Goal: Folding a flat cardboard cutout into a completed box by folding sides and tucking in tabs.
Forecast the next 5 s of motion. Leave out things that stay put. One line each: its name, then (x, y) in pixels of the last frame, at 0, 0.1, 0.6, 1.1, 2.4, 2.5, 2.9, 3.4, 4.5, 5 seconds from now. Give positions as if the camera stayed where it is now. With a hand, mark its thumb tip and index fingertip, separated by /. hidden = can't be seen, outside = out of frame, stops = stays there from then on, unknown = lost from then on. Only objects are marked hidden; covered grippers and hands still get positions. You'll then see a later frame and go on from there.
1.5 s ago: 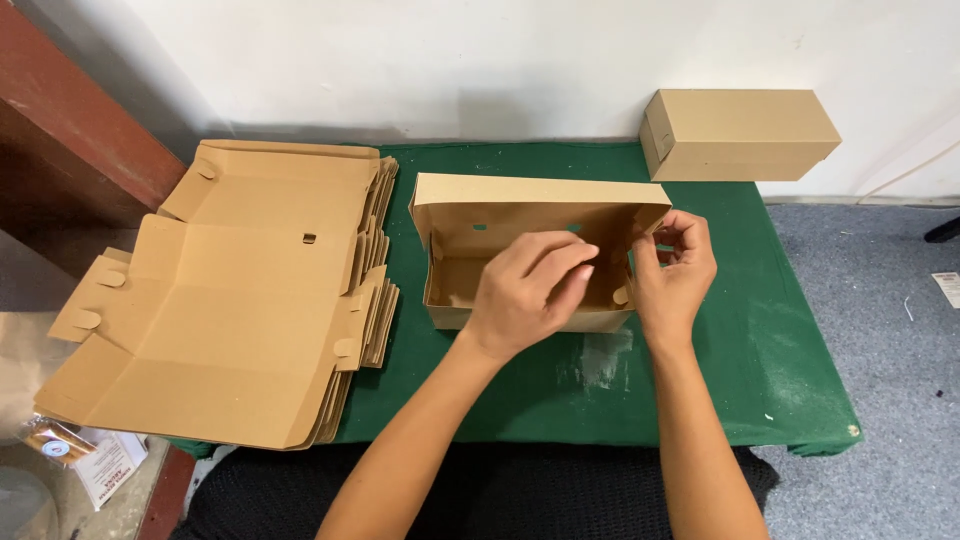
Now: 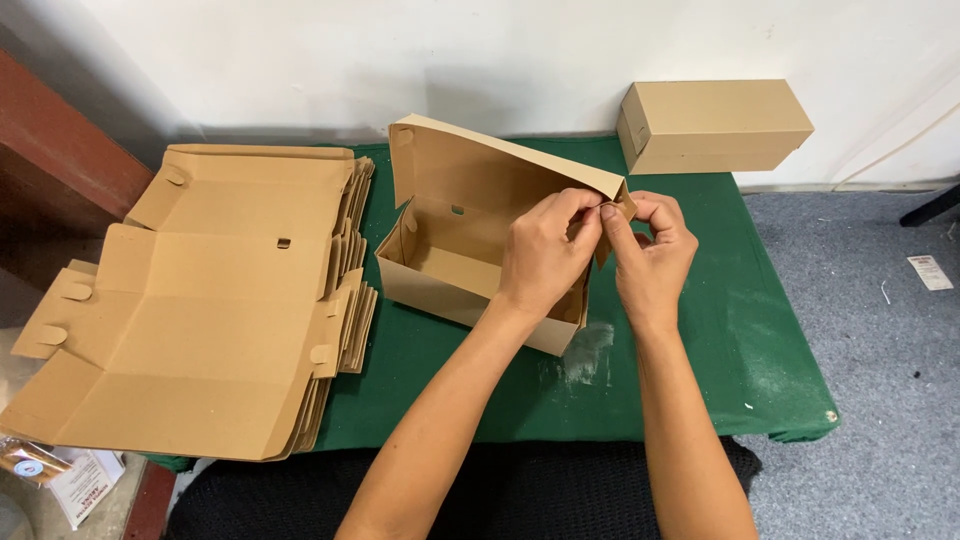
brown cardboard box: (495, 237) (494, 237) (495, 236) (490, 237) (480, 237) (484, 239) (494, 238) (514, 241) (528, 245) (524, 246)
left hand: (592, 210)/(597, 205) (593, 210)/(600, 202) (593, 214)/(600, 201) (600, 218)/(603, 202) (589, 212)/(590, 200) (591, 213)/(597, 199) (609, 212)/(612, 207) (398, 231)/(367, 208) (439, 208)/(448, 208) (418, 230)/(399, 191)
right hand: (608, 206)/(616, 214) (609, 207)/(615, 212) (611, 207)/(612, 207) (612, 206)/(610, 207) (602, 220)/(610, 211) (589, 235)/(613, 183) (610, 219)/(609, 179) (617, 191)/(613, 172) (583, 225)/(596, 212) (621, 245)/(625, 227)

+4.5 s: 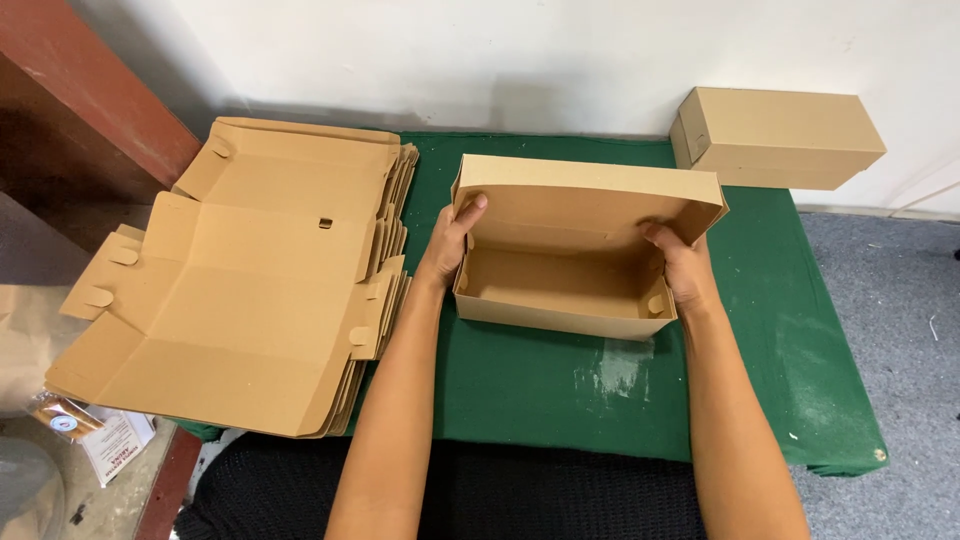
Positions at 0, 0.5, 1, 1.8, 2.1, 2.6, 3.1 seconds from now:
brown cardboard box: (574, 246) (575, 247) (577, 252) (567, 270) (565, 271) (561, 269) (567, 262)
left hand: (486, 201)/(494, 202) (470, 222)/(453, 181) (444, 226)/(455, 197) (439, 269)/(465, 232) (457, 262)/(462, 235) (464, 272)/(465, 237) (488, 268)/(493, 216)
right hand: (636, 231)/(650, 218) (674, 254)/(680, 237) (681, 241)/(675, 242) (666, 276)/(668, 234) (694, 275)/(669, 236) (668, 289)/(668, 246) (653, 263)/(652, 224)

